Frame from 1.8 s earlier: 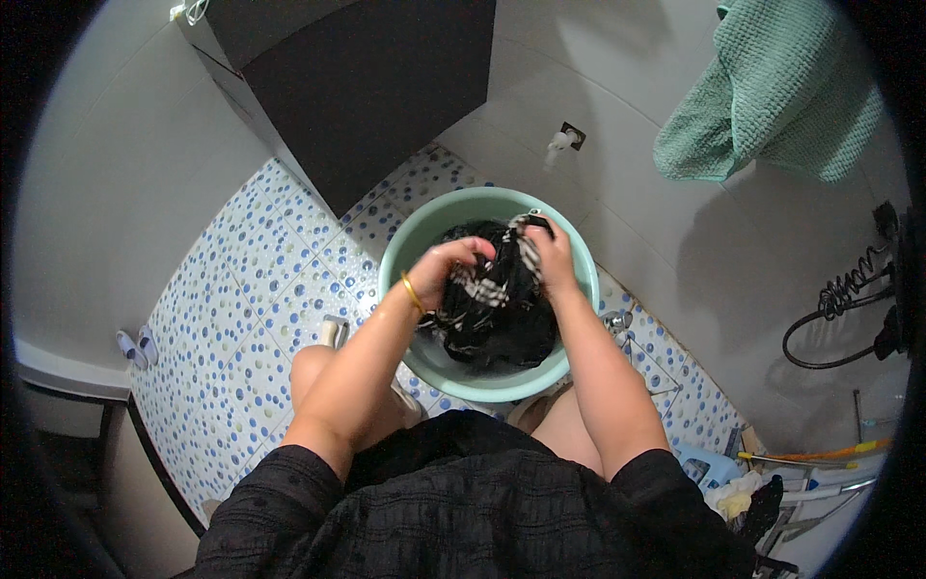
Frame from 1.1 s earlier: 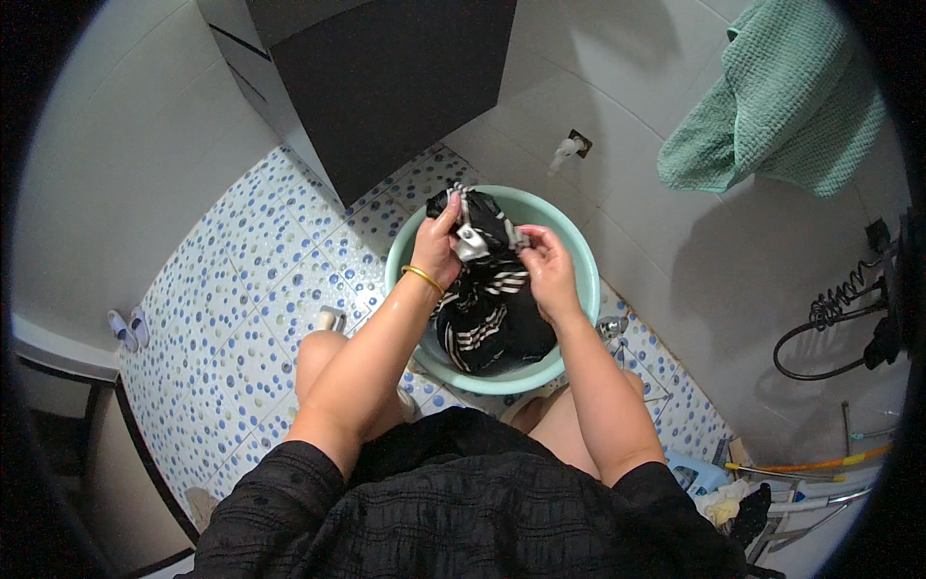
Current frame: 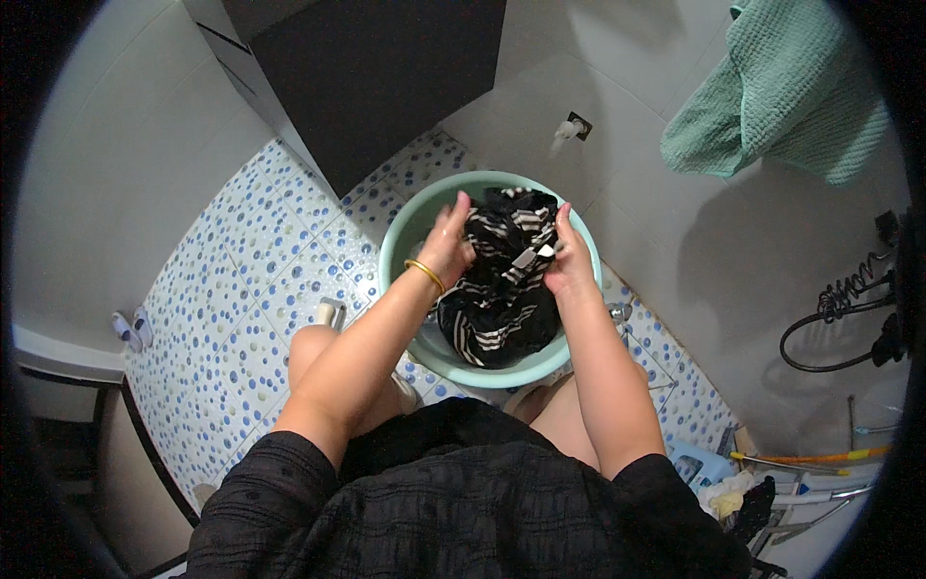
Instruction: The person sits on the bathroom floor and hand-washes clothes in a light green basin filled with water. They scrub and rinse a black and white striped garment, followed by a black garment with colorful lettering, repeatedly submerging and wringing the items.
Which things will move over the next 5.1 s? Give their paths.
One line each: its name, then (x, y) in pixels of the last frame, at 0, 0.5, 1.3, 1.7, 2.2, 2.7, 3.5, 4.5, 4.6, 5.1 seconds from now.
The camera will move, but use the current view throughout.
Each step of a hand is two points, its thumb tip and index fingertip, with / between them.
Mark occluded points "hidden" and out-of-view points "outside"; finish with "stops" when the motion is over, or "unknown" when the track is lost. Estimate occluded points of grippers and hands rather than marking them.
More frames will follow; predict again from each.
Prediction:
black and white striped garment: (501, 275) (502, 267) (475, 271) (489, 265) (503, 281) (519, 262) (502, 270) (519, 264) (522, 264) (477, 227)
left hand: (467, 198)/(492, 209) (509, 253)/(500, 251) (482, 244)/(487, 233) (483, 289)/(487, 254) (425, 255)/(399, 221) (383, 212)/(383, 185) (479, 270)/(483, 244) (453, 277)/(463, 250) (454, 279)/(463, 253) (448, 196)/(459, 181)
right hand: (566, 204)/(534, 209) (570, 214)/(543, 198) (575, 230)/(563, 242) (547, 239)/(529, 235) (585, 267)/(611, 235) (667, 241)/(665, 218) (485, 316)/(501, 257) (586, 223)/(576, 212) (592, 222)/(582, 211) (552, 217)/(541, 244)

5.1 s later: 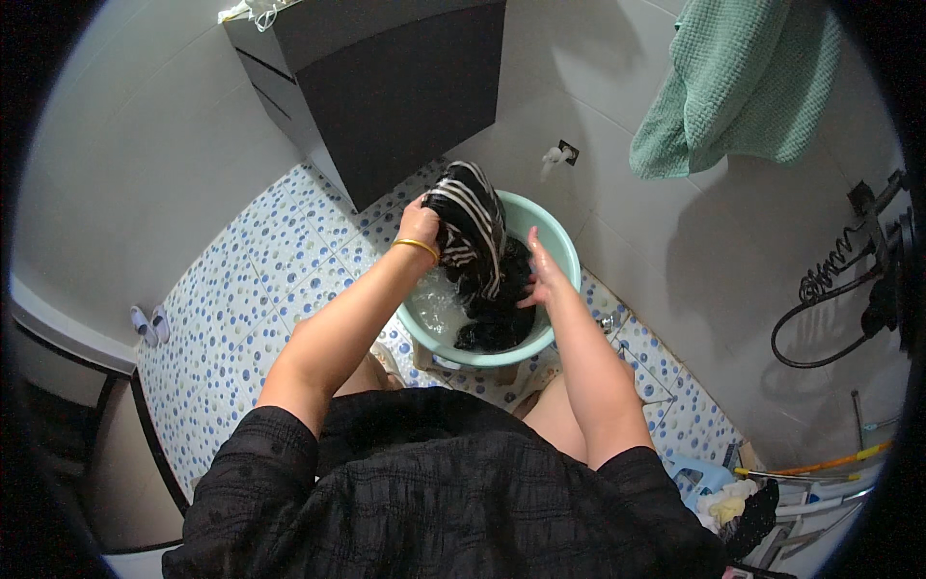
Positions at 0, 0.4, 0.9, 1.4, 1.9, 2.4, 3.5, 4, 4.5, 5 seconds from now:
black and white striped garment: (472, 232) (497, 210) (494, 247) (488, 262) (482, 256) (484, 244) (486, 235) (482, 235) (513, 230) (507, 245)
left hand: (446, 202)/(455, 191) (454, 183)/(475, 181) (444, 208)/(489, 230) (465, 239)/(470, 224) (445, 234)/(470, 182) (468, 224)/(482, 224) (454, 202)/(482, 206) (465, 203)/(490, 204) (496, 225)/(492, 194) (492, 240)/(491, 210)
right hand: (535, 223)/(531, 253) (545, 211)/(504, 202) (529, 215)/(504, 221) (508, 239)/(496, 246) (515, 227)/(492, 231) (485, 249)/(496, 227) (495, 228)/(499, 198) (481, 227)/(502, 209) (549, 213)/(540, 207) (497, 225)/(486, 225)

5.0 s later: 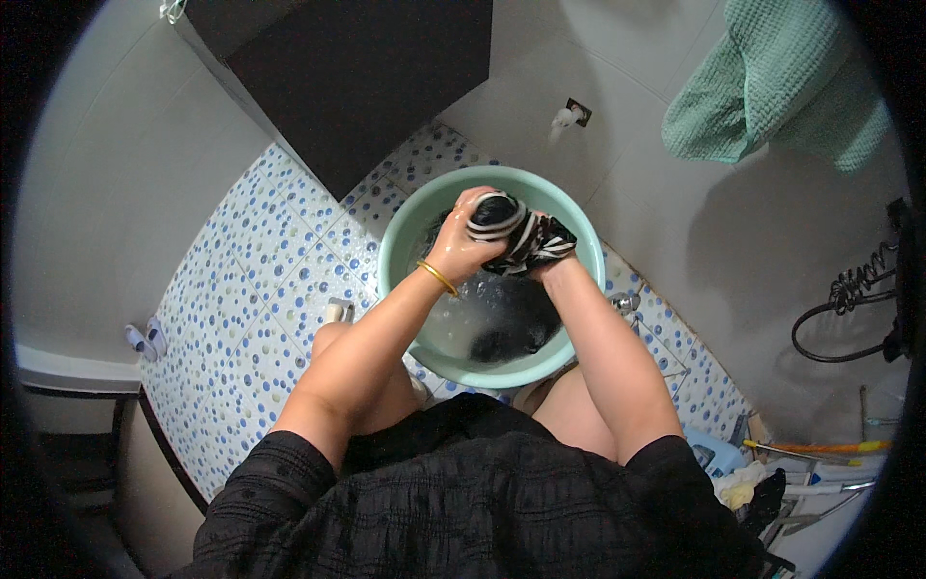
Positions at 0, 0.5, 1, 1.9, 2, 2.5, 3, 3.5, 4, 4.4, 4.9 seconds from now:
black and white striped garment: (518, 234) (497, 213) (512, 222) (520, 202) (602, 185) (689, 535) (644, 523) (644, 523) (644, 523) (644, 523) hidden
black garment with red and blue lettering: (509, 324) (509, 324) (509, 324) (509, 324) (509, 324) (509, 324) (509, 324) (509, 324) (502, 279) (505, 292) (489, 255)
black garment with grey band: hidden hidden hidden hidden (640, 540) (640, 540) (591, 523) (598, 530) (621, 539) (621, 539) hidden
left hand: (503, 241)/(500, 201) (468, 196)/(480, 190) (498, 238)/(499, 192) (427, 194)/(479, 182) (479, 203)/(543, 164) (677, 259)/(693, 263) (723, 357)/(727, 357) (484, 239)/(492, 242) (469, 287)/(503, 245) (484, 244)/(483, 252) (471, 197)/(471, 183)
right hand: (506, 211)/(492, 211) (482, 234)/(536, 183) (546, 198)/(526, 191) (576, 204)/(558, 187) (669, 229)/(642, 198) (689, 557)/(692, 544) (593, 523)/(614, 539) (630, 541)/(629, 541) (668, 567)/(678, 563) (663, 384)/(668, 364) (534, 226)/(531, 223)

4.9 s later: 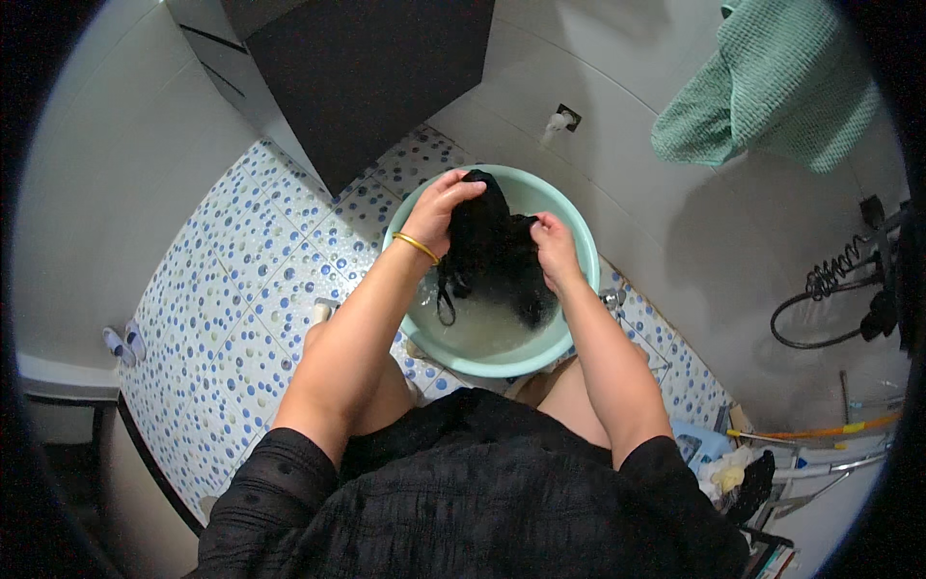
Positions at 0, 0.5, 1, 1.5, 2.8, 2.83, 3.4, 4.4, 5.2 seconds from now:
black garment with red and blue lettering: (492, 249) (517, 237) (512, 218) (517, 252) (513, 261) (512, 269) (483, 289) (504, 274) (502, 279)
left hand: (480, 191)/(478, 178) (460, 180)/(460, 190) (491, 148)/(511, 150) (482, 149)/(488, 153) (433, 227)/(448, 194) (435, 243)/(453, 212) (455, 274)/(461, 223) (494, 245)/(492, 253) (472, 249)/(462, 242)
right hand: (529, 223)/(526, 220) (587, 197)/(585, 195) (479, 259)/(515, 215) (516, 238)/(512, 211) (647, 155)/(622, 153) (627, 169)/(604, 174) (519, 287)/(530, 235) (529, 225)/(540, 230) (552, 251)/(557, 233)

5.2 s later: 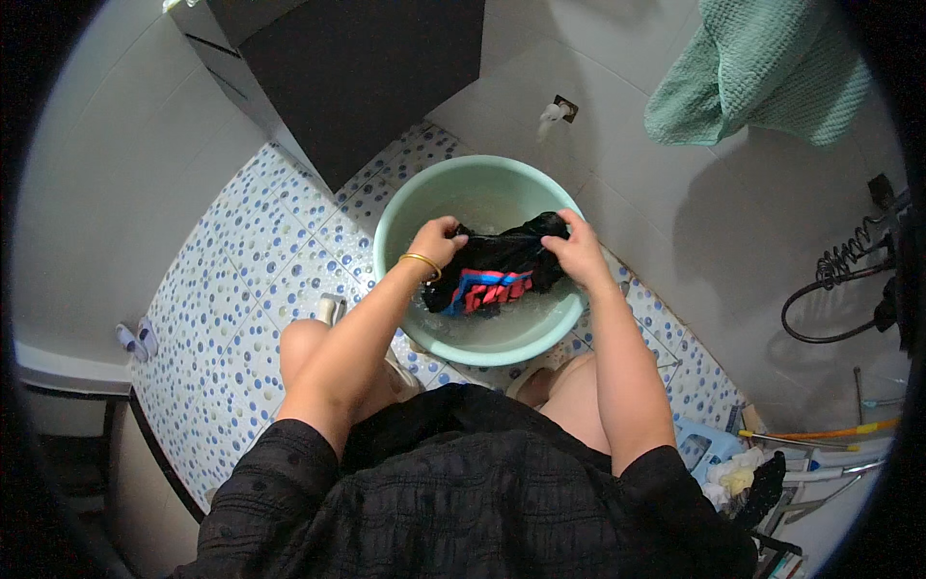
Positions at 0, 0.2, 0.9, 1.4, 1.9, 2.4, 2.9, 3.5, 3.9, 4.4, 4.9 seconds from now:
black garment with red and blue lettering: (495, 269) (507, 250) (528, 245) (527, 251) (498, 242) (507, 244) (519, 252) (517, 254) (495, 259) (473, 257) (452, 256)
left hand: (465, 240)/(456, 233) (441, 202)/(442, 198) (495, 283)/(479, 251) (479, 253)/(473, 239) (410, 166)/(427, 180) (523, 247)/(536, 218) (533, 246)/(540, 234) (532, 249)/(540, 233) (499, 238)/(505, 225) (455, 210)/(491, 192) (461, 216)/(481, 206)
right hand: (544, 239)/(550, 221) (588, 217)/(590, 204) (607, 192)/(599, 192) (603, 190)/(594, 193) (607, 219)/(609, 225) (646, 229)/(646, 238) (619, 286)/(612, 298) (617, 288)/(607, 298) (599, 226)/(584, 232) (459, 194)/(484, 174) (505, 253)/(495, 241)

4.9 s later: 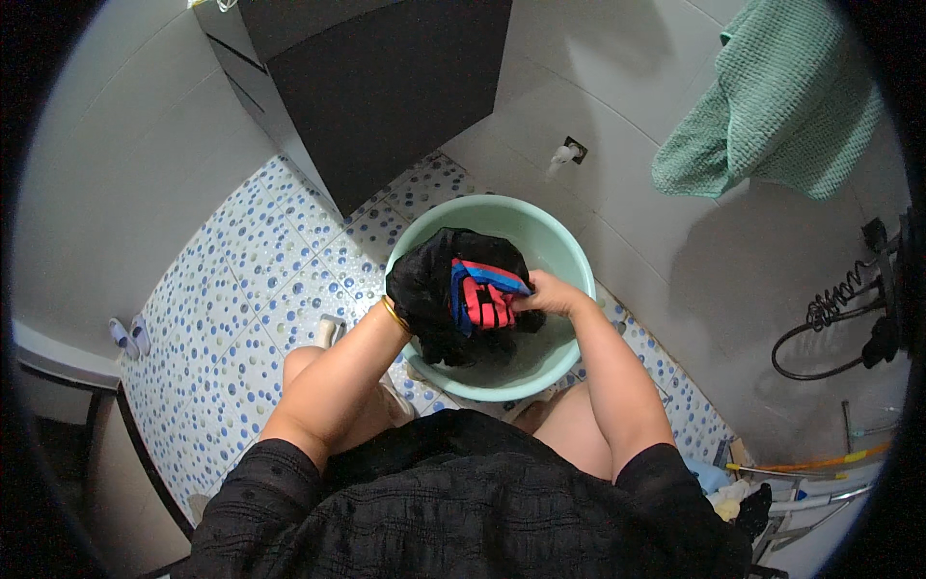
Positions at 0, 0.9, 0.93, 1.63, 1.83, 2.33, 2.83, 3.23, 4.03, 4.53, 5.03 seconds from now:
black garment with red and blue lettering: (463, 292) (484, 316) (487, 316) (497, 314) (494, 304) (501, 291) (498, 310) (487, 324) (487, 283) (492, 316) (493, 297)
left hand: (478, 258)/(496, 248) (454, 243)/(479, 249) (460, 247)/(482, 255) (487, 238)/(496, 260) (478, 224)/(482, 239) (456, 233)/(483, 232) (460, 240)/(481, 247) (485, 256)/(493, 264) (435, 206)/(462, 205) (485, 241)/(495, 245) (473, 223)/(488, 234)
right hand: (513, 293)/(503, 279) (497, 245)/(496, 251) (487, 250)/(492, 258) (499, 243)/(508, 255) (502, 264)/(506, 255) (552, 223)/(551, 225) (463, 260)/(474, 273) (494, 241)/(498, 254) (521, 280)/(521, 254) (497, 243)/(502, 251) (506, 258)/(501, 246)

